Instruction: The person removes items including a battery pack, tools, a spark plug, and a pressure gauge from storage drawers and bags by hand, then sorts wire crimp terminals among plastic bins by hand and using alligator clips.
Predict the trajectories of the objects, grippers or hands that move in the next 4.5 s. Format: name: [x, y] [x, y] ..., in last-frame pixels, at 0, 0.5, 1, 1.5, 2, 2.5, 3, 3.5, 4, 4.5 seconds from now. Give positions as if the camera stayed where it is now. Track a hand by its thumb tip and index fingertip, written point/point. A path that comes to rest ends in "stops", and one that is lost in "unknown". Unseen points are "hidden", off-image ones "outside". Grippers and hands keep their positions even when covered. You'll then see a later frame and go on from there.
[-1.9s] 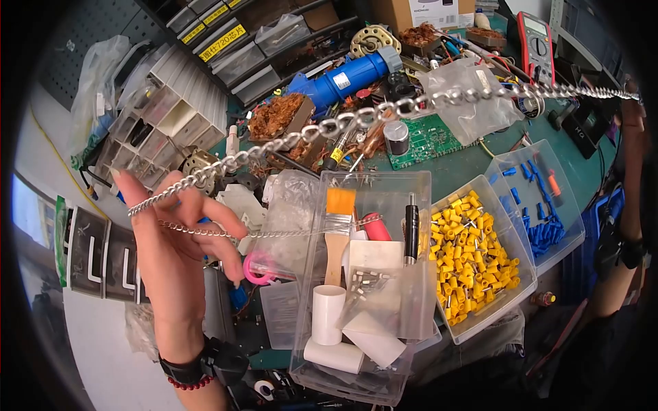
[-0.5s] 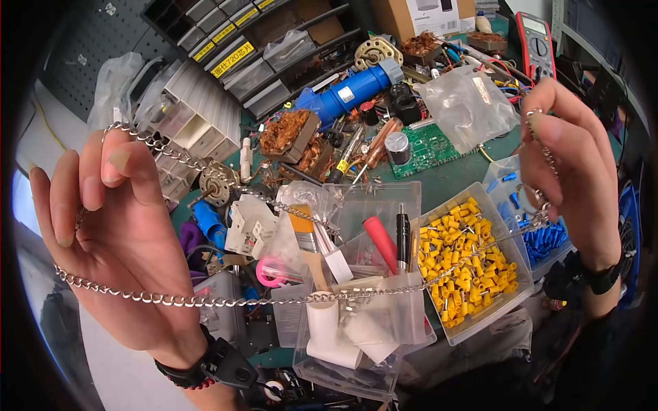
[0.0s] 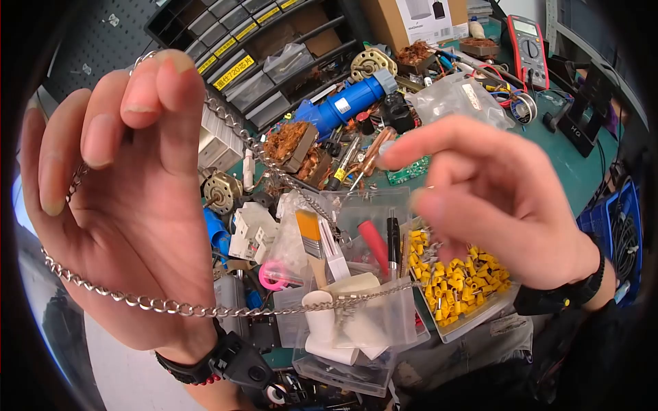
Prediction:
silver metal chain: [164, 305] [186, 331] [347, 142] [311, 153] [333, 135] [365, 148] [367, 188] [383, 208] [367, 227] hidden
white plastic track connector: [333, 252] [333, 252] [333, 252] [333, 252] [333, 252] [333, 252] [333, 252] [342, 238] [286, 261] [259, 310]
left hand: [41, 137]/[68, 225] [47, 209]/[84, 279] [242, 202]/[272, 189] [304, 262]/[295, 179] [340, 262]/[343, 201] [316, 199]/[334, 205] [336, 228]/[339, 206] [366, 252]/[335, 236] [290, 252]/[292, 218] [280, 290]/[269, 245]
right hand: [431, 207]/[394, 164] [360, 197]/[361, 189] [370, 60]/[345, 82] [433, 130]/[389, 131] [401, 82]/[368, 92] [424, 69]/[384, 73] [372, 186]/[380, 183] [379, 229]/[386, 218] [376, 245]/[368, 220] [364, 289]/[348, 259]

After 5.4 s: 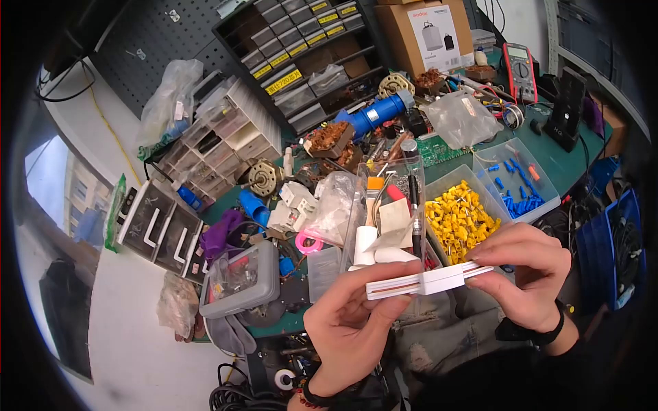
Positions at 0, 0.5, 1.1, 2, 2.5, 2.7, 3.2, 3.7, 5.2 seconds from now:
white plastic track connector: [434, 279] [442, 279] [459, 282] [458, 294] [455, 292] [472, 259] [494, 242] [488, 246] [484, 249]
clear plastic drawer: [386, 221] [386, 221] [386, 221] [386, 221] [392, 227] [391, 230] [395, 230] stops
clear zip bag of small metal parts: [394, 236] [394, 236] [394, 236] [394, 236] [394, 236] [394, 236] [394, 225] [363, 202] [365, 200]
left hand: [404, 292]/[392, 264] [420, 293]/[405, 247] [431, 292]/[426, 262] [430, 308]/[436, 278] [403, 289]/[378, 249] [425, 297]/[392, 248] [423, 285]/[396, 236] [426, 276]/[378, 226] [409, 274]/[380, 229]
right hand: [469, 281]/[472, 256] [475, 285]/[484, 270] [486, 295]/[494, 277] [481, 304]/[484, 276] [474, 307]/[494, 272] [494, 287]/[501, 264] [516, 271]/[519, 251] [507, 272]/[518, 254] [504, 277]/[515, 256]

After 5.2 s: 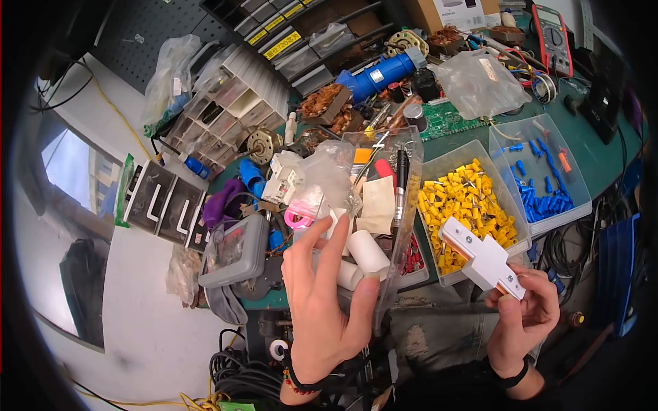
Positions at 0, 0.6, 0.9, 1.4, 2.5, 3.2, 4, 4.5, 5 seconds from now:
white plastic track connector: [483, 259] [476, 261] [473, 261] [475, 261] [464, 267] stops
clear plastic drawer: [374, 221] [359, 225] stops
short white plastic tube: [368, 255] [368, 255] [369, 237] [369, 240] [364, 175] stops
clear zip bag of small metal parts: [331, 183] [337, 168] stops
silvery anti-static bag: hidden hidden hidden [372, 278] [369, 267] [365, 276] [320, 264] stops
left hand: [375, 279]/[343, 222] [386, 329]/[351, 297] [397, 330]/[352, 252] [394, 321]/[343, 240] [387, 296]/[367, 262] [384, 294]/[369, 254] [280, 253]/[295, 263] [270, 265]/[279, 241] [324, 263]/[263, 229]
right hand: [499, 304]/[520, 277] [496, 303]/[513, 276] [495, 302]/[510, 274] [494, 301]/[512, 277] [488, 305]/[501, 278] stops

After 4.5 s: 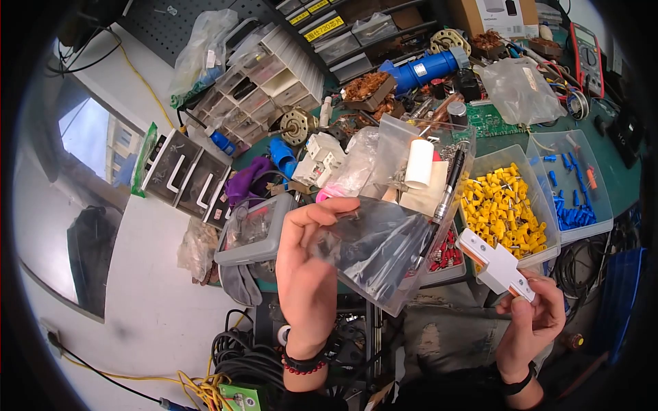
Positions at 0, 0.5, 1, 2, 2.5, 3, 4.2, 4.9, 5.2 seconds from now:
white plastic track connector: [498, 266] [499, 266] [500, 267] [496, 267] [494, 267] [514, 250] [433, 168] [410, 166] [410, 166]
silvery anti-static bag: [375, 247] [372, 251] [381, 252] [341, 231] [382, 256] [387, 238] [387, 239] [384, 242] [378, 241]
left hand: [318, 245]/[329, 220] [373, 248]/[315, 205] [370, 265]/[371, 262] [300, 233]/[271, 208] [355, 234]/[365, 201] [403, 257]/[378, 224] [406, 281]/[391, 263] [394, 273]/[384, 248] [389, 271]/[381, 256]
right hand: [520, 302]/[532, 279] [520, 303]/[532, 280] [520, 303]/[532, 280] [517, 302]/[529, 279] [514, 303]/[527, 279] [533, 294]/[552, 268] [421, 236]/[422, 197] [425, 217]/[407, 196] [408, 209]/[394, 194]

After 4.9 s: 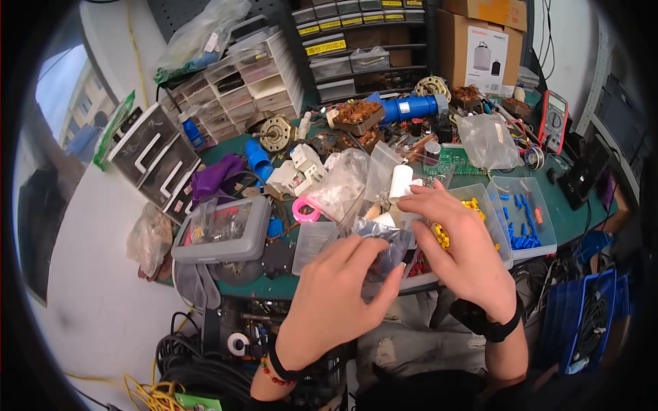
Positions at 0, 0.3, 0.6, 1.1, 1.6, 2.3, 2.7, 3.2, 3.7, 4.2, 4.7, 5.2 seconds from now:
white plastic track connector: [416, 186] [416, 186] [416, 186] [416, 186] [416, 186] [416, 186] [416, 186] [416, 186] [416, 186] [416, 186] [433, 186] [364, 111]
clear plastic drawer: [396, 216] [396, 216] [396, 216] [396, 216] [396, 216] [396, 216] [396, 216] [396, 216] [385, 231] [390, 227] [396, 216] [324, 151]
short white plastic tube: [383, 221] [377, 224] [370, 238] [386, 193] [372, 253] [372, 253] [372, 253] [372, 253] [372, 253] [372, 253] [382, 237] [325, 180]
short white plastic tube: [394, 266] [394, 266] [394, 266] [394, 266] [394, 266] [394, 266] [386, 264] [396, 202] [382, 231] [385, 232] [389, 222] [326, 159]
short white plastic tube: [401, 182] [401, 182] [401, 182] [401, 182] [401, 182] [401, 182] [401, 182] [401, 182] [401, 182] [401, 182] [399, 184] [325, 108]
clear zip bag of small metal parts: [380, 172] [380, 172] [380, 172] [380, 172] [380, 172] [380, 172] [380, 172] [380, 172] [380, 172] [380, 172] [379, 169] [299, 107]
silvery anti-static bag: [382, 247] [376, 246] [370, 242] [383, 258] [374, 264] [383, 237] [374, 234] [377, 262] [393, 271] [393, 271] hidden hidden
left hand: [392, 272]/[385, 251] [387, 271]/[381, 257] [391, 263]/[383, 243] [393, 268]/[384, 229] [372, 271]/[371, 254] [358, 251]/[358, 252] [353, 246]/[348, 239] [416, 300]/[395, 276] [381, 307]/[390, 279] [358, 289]/[376, 269] [378, 276]/[394, 255] [320, 216]/[324, 191]
right hand: [423, 227]/[411, 209] [407, 220]/[395, 207] [399, 243]/[387, 215] [406, 197]/[406, 177] [392, 227]/[399, 218] [398, 258]/[420, 239] [404, 248]/[423, 241] [417, 185]/[429, 195] [413, 223]/[425, 220] [439, 246]/[452, 242] [475, 285]/[489, 275] [488, 283]/[498, 277]

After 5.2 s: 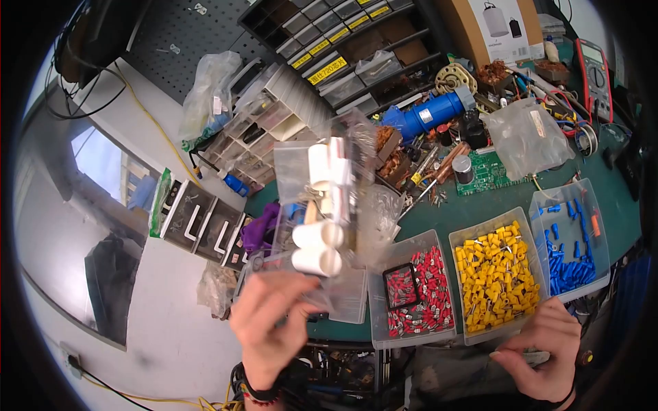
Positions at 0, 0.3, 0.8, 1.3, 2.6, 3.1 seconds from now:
white plastic track connector: [340, 177] [290, 145] [288, 144] [293, 140] hidden hidden
clear plastic drawer: [321, 221] [281, 164] [277, 155] [283, 150] [283, 132] [289, 126]
short white plastic tube: [316, 261] [278, 183] [270, 168] [277, 164] hidden hidden
short white plastic tube: [318, 235] [279, 171] [274, 160] [280, 157] hidden hidden
short white plastic tube: [319, 165] [280, 139] [278, 139] [283, 137] hidden hidden
clear zip bag of small metal parts: [293, 173] [262, 144] [264, 142] [270, 139] hidden hidden
left hand: [312, 299]/[306, 282] [276, 215]/[267, 193] [275, 192]/[268, 173] [274, 185]/[270, 168] [289, 141]/[279, 138] [300, 125]/[289, 131]
right hand: [492, 359]/[508, 352] [521, 347]/[532, 344] [556, 332]/[556, 325] [550, 329]/[549, 327] [545, 325]/[544, 317] [545, 322]/[544, 316]

